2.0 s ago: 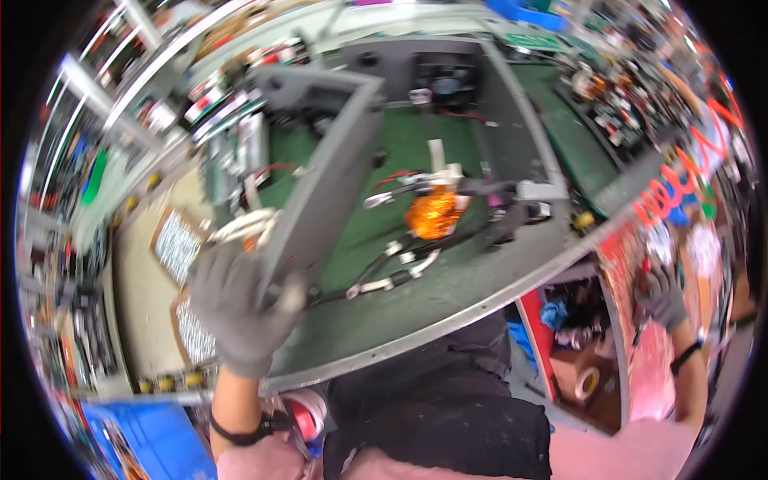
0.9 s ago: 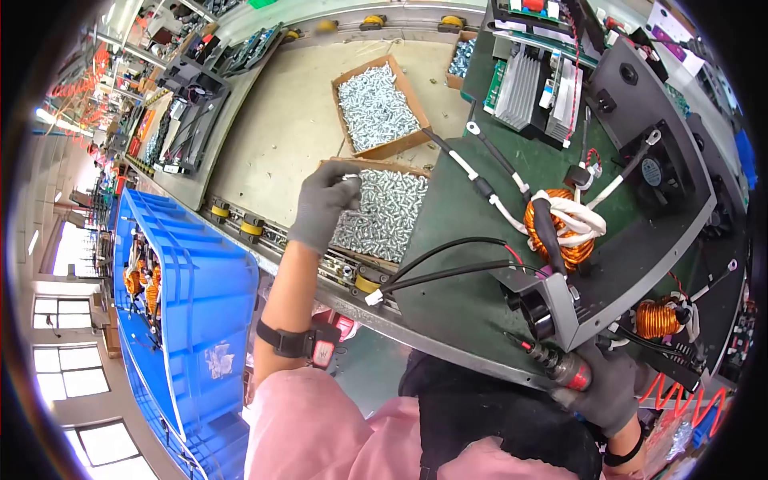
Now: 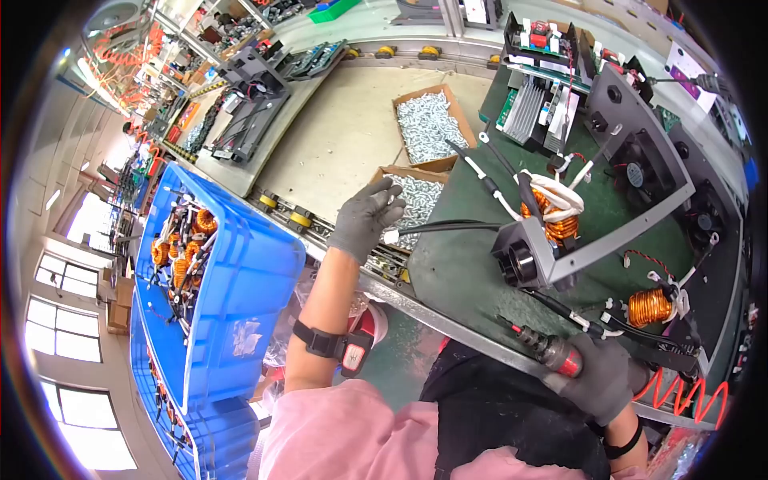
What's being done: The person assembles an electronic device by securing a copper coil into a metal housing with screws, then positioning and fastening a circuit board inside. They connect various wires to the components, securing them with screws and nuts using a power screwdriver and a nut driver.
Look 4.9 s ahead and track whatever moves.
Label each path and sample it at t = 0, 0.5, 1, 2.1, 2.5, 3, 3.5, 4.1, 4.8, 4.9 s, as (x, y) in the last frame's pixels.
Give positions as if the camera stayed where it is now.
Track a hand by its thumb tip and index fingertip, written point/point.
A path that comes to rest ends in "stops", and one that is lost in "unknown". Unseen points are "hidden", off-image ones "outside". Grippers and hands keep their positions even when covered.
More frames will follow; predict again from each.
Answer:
copper coil with cables: (652, 306) (652, 306) (652, 306) (652, 306) (646, 305) (656, 310) (668, 343) (668, 344) (666, 349) (676, 339)
red and black power screwdriver: (554, 352) (576, 375) (603, 412) (699, 421) (687, 398) (696, 397) (686, 417) (688, 415) (690, 411) (694, 410)
small silver screw: hidden hidden hidden (707, 337) (657, 337) (661, 347) (644, 407) hidden hidden hidden
left hand: (384, 192)/(388, 184) (371, 251)/(384, 240) (591, 364)/(587, 371) (726, 323)/(693, 327) (621, 333)/(612, 287) (645, 329)/(653, 302) (658, 353)/(669, 320) (660, 349)/(676, 316) (668, 351)/(686, 323) (689, 334)/(683, 314)
right hand: (543, 380)/(573, 353) (563, 411)/(594, 375) (583, 443)/(610, 412) (676, 454)/(693, 421) (673, 427)/(690, 394) (680, 428)/(701, 388) (671, 441)/(688, 406) (675, 437)/(694, 401) (674, 437)/(700, 396) (679, 435)/(704, 394)

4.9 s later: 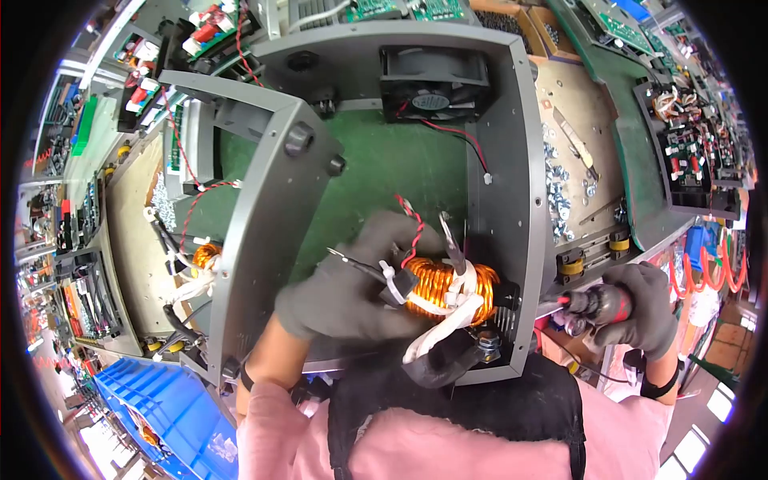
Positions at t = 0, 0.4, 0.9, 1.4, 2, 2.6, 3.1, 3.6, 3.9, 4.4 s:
gray metal housing with fan: (506, 198) (506, 198) (506, 198) (506, 198) (513, 204) (536, 208) (553, 160) (659, 193) stops
copper coil with cables: (452, 292) (452, 293) (452, 293) (455, 292) (447, 291) (463, 293) (472, 232) (613, 124) stops
red and black power screwdriver: (600, 304) (604, 254) (585, 224) (635, 232) (570, 301) (562, 290) (595, 260) (546, 319) (457, 316) (495, 300)
small silver screw: hidden hidden hidden (572, 93) (514, 278) (504, 282) (514, 233) hidden hidden hidden
small silver screw: hidden hidden hidden hidden hidden hidden hidden (405, 250) (404, 260) (401, 274)
left hand: (440, 310)/(439, 259) (442, 145)/(467, 150) (449, 118)/(487, 137) (424, 228)/(435, 188) (415, 298)/(404, 252) (432, 275)/(420, 230) (461, 257)/(459, 208) (399, 229)/(414, 202) (356, 286)/(373, 261) (418, 279)/(427, 252)
right hand: (588, 344)/(609, 276) (583, 311)/(613, 241) (573, 276)/(609, 224) (634, 286)/(622, 234) (576, 336)/(580, 287) (577, 305)/(584, 275) (590, 295)/(610, 240) (536, 357)/(548, 307) (450, 349)/(463, 306) (485, 333)/(500, 290)

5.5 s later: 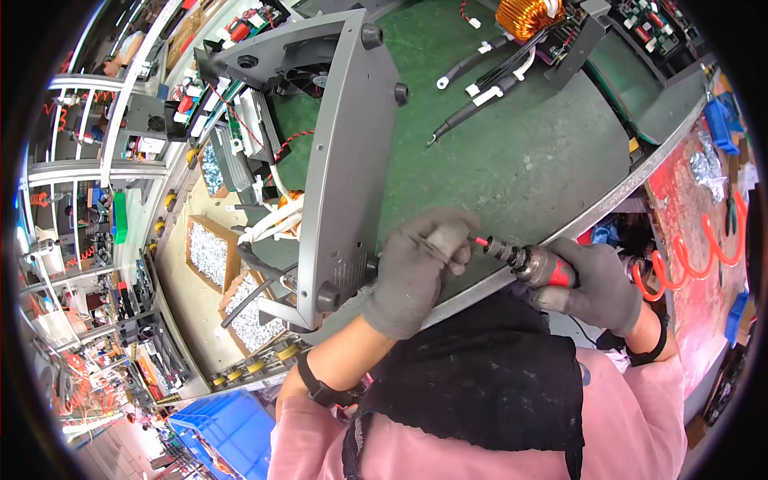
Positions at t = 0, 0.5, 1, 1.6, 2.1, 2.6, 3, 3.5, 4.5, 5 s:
gray metal housing with fan: (348, 168) (348, 168) (348, 168) (348, 168) (390, 148) (429, 168) (383, 162) stops
copper coil with cables: (288, 214) (288, 214) (288, 214) (288, 214) (327, 215) (365, 272) (356, 275) (319, 264) (322, 283) (322, 283)
red and black power screwdriver: (540, 266) (540, 271) (535, 271) (485, 283) (459, 279) (540, 306) (541, 299) (543, 288) (445, 134) (436, 129)
small silver screw: hidden hidden hidden (372, 243) (379, 240) (472, 305) hidden hidden hidden hidden
left hand: (462, 223)/(471, 223) (448, 223)/(457, 222) (435, 222)/(444, 220) (317, 451)/(345, 433) (314, 256)/(307, 201) (357, 283)/(336, 242) (342, 279)/(340, 248) (320, 279)/(331, 237) (227, 66)/(264, 63) (215, 85)/(263, 64)
right hand: (532, 308)/(546, 256) (531, 313)/(547, 263) (527, 314)/(544, 265) (485, 353)/(485, 271) (456, 341)/(462, 265) (537, 349)/(537, 282) (535, 336)/(528, 274) (537, 344)/(540, 257) (434, 210)/(467, 116) (420, 185)/(455, 131)

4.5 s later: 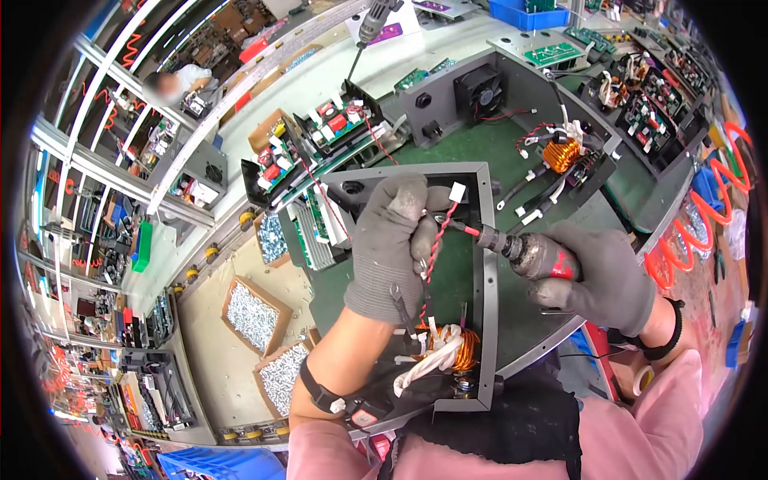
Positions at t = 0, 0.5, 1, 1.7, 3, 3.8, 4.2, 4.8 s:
gray metal housing with fan: (480, 270) (480, 270) (471, 282) (459, 286) (488, 226) stops
copper coil with cables: (454, 348) (454, 348) (457, 337) (426, 343) (416, 309) (416, 309) (416, 309) (409, 308)
red and black power screwdriver: (538, 256) (536, 254) (597, 297) (558, 348) hidden hidden hidden hidden
long-shaft pneumatic nut driver: (376, 18) (376, 18) hidden hidden hidden (381, 9) outside (518, 17)
small silver screw: hidden (434, 192) (521, 262) (487, 348) hidden hidden hidden hidden
left hand: (410, 178)/(423, 182) (393, 189)/(417, 180) (444, 361)/(447, 325) (429, 355)/(427, 333) (286, 353)/(278, 342) (377, 354)/(404, 344) (397, 353)/(420, 329) (368, 326)/(412, 323)
right hand: (532, 300)/(547, 245) (535, 286)/(539, 253) (599, 339)/(595, 295) (573, 372)/(564, 336) (685, 218)/(689, 194) (386, 18)/(402, 25) outside unknown

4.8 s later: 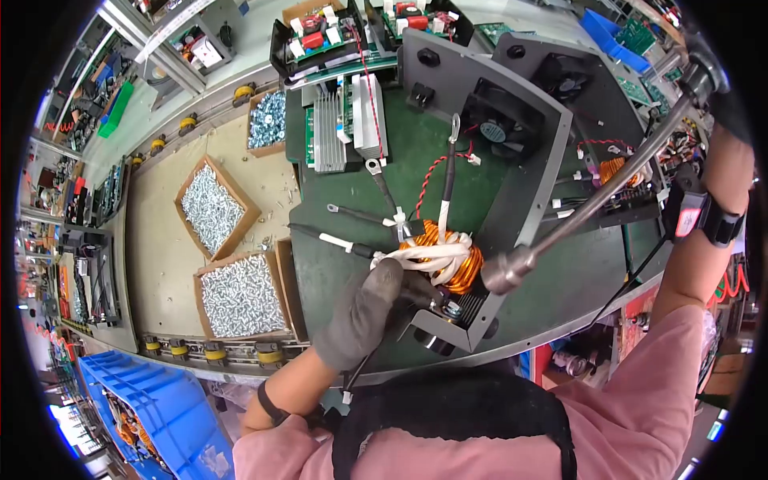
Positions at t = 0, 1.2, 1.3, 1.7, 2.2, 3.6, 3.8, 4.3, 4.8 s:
gray metal housing with fan: (522, 210) (533, 228) (531, 228) (502, 244) (272, 265) stops
gray metal housing with fan: (600, 108) (600, 108) (600, 108) (600, 108) (600, 108) (533, 241) (534, 234) stops
copper coil with cables: (444, 258) (455, 271) (455, 270) (407, 284) (193, 300) stops
copper coil with cables: (617, 172) (617, 172) (617, 172) (617, 172) (617, 172) (444, 300) (446, 301) (460, 309) (462, 319)
long-shaft pneumatic nut driver: (702, 74) (584, 126) (581, 126) (574, 133) hidden (617, 138) (596, 121) (582, 137) (621, 163)
left hand: (391, 265)/(433, 277) (410, 258)/(429, 314) (418, 263)/(430, 315) (354, 278)/(373, 306) (179, 305)/(187, 302) (427, 373)/(438, 346) (421, 365)/(448, 351) (437, 355)/(435, 337) (437, 353)/(430, 340)

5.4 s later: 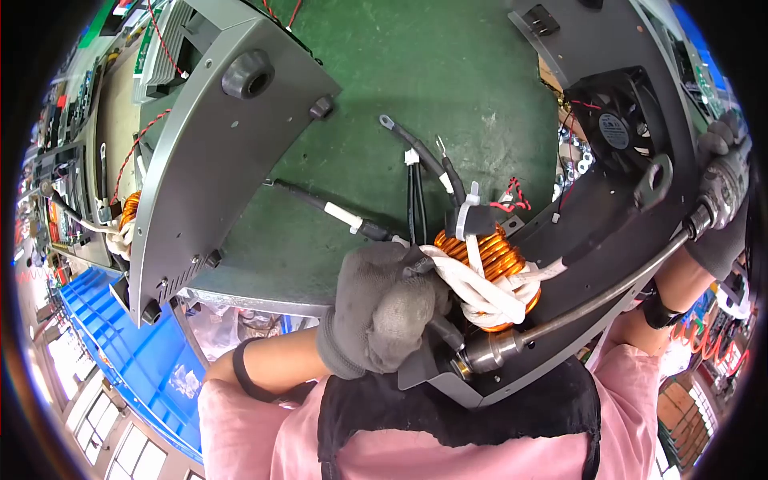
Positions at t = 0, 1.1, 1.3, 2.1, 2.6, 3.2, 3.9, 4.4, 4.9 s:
gray metal housing with fan: (618, 228) (622, 252) (597, 230) (643, 213) (714, 220) (690, 184) (692, 177) stops
copper coil with cables: (486, 276) (485, 284) (467, 267) (542, 228) (668, 242) (626, 176) (626, 176) (626, 176) (625, 198)
red and black power screwdriver: hidden hidden hidden (661, 325) (620, 309) (609, 301) (612, 310) (623, 287) (636, 311)
long-shaft pneumatic nut driver: (722, 186) hidden (709, 169) (668, 216) stops
left hand: (439, 310)/(439, 293) (419, 298)/(428, 275) (400, 302)/(402, 257) (507, 257)/(513, 205) (625, 308)/(665, 193) (570, 280)/(630, 208) (579, 282)/(626, 217) (576, 278)/(629, 220) (596, 278)/(646, 220)

